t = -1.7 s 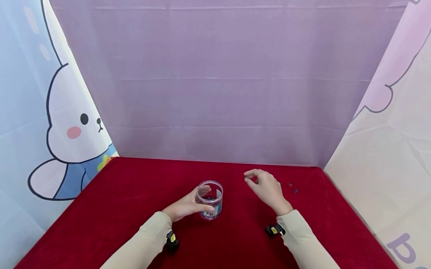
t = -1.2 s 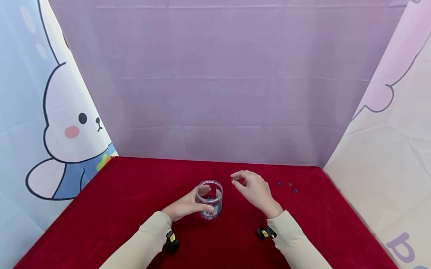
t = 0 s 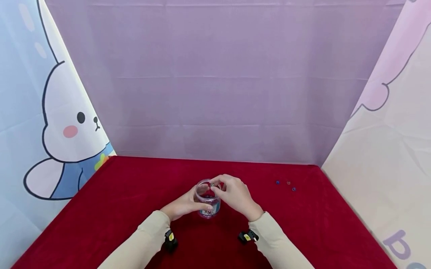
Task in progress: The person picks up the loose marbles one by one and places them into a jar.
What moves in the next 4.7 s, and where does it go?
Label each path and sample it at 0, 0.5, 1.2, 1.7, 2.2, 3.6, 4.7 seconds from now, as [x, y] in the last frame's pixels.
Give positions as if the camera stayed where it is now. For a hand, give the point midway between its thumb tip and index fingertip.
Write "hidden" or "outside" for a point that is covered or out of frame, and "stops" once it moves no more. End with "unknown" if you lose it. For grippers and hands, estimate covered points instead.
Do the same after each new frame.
right hand: [209, 188] [208, 188] [219, 185] [232, 185] [245, 183] [275, 181] [276, 186]

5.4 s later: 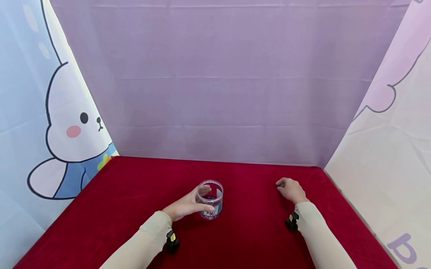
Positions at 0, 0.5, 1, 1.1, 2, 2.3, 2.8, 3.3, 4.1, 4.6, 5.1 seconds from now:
dark blue marble: [278, 185] [274, 185] [268, 183] [266, 182] [252, 181] [245, 183] [232, 184] [222, 185] [216, 188] hidden hidden
right hand: [277, 188] [273, 187] [266, 184] [265, 183] [249, 184] [243, 185] [230, 187] [219, 188] [213, 189] [217, 188] [235, 184]

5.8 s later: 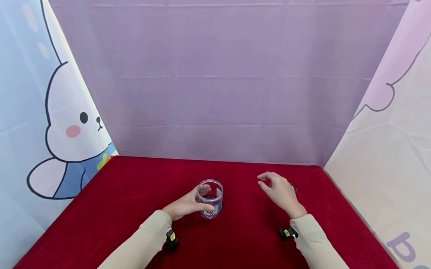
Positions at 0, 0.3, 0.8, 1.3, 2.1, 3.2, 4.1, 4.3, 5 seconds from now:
blue glass marble: [296, 190] hidden hidden hidden [297, 188] [294, 185] [282, 178] [278, 177] [263, 177]
right hand: [258, 182] [266, 183] [282, 186] [295, 188] [296, 189] [292, 186] [280, 180] [277, 179] [261, 179]

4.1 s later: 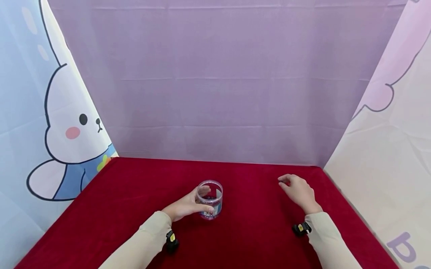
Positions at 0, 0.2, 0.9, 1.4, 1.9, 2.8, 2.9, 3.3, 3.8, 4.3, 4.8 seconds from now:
blue glass marble: [280, 181] [277, 180] [262, 179] [247, 180] [231, 180] [216, 185] [215, 186] hidden hidden hidden hidden
right hand: [279, 183] [275, 182] [260, 182] [245, 183] [228, 183] [213, 187] [212, 188] [212, 187] [218, 186] [232, 183] [249, 182]

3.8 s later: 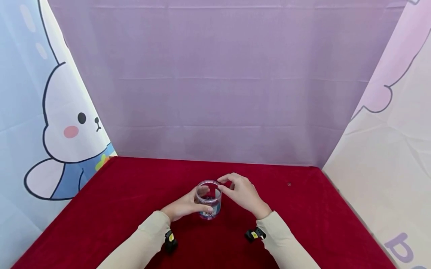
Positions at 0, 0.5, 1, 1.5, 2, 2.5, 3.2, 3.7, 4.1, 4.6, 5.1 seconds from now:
amber brown marble: [289, 184] [289, 184] [289, 184] [289, 184] [289, 184] [289, 184] [289, 184] [288, 185] [287, 185] [285, 185] [278, 183]
right hand: [218, 186] [232, 183] [248, 182] [262, 183] [274, 183] [284, 184] [286, 184] [287, 187] [286, 187] [284, 187] [277, 185]

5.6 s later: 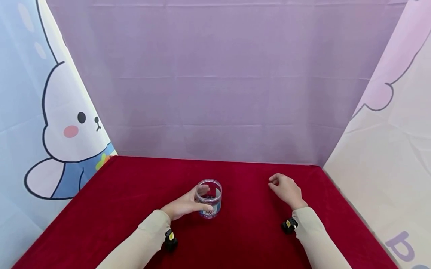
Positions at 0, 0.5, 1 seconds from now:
amber brown marble: [270, 182] [260, 180] [250, 178]
right hand: [269, 183] [259, 181] [248, 181]

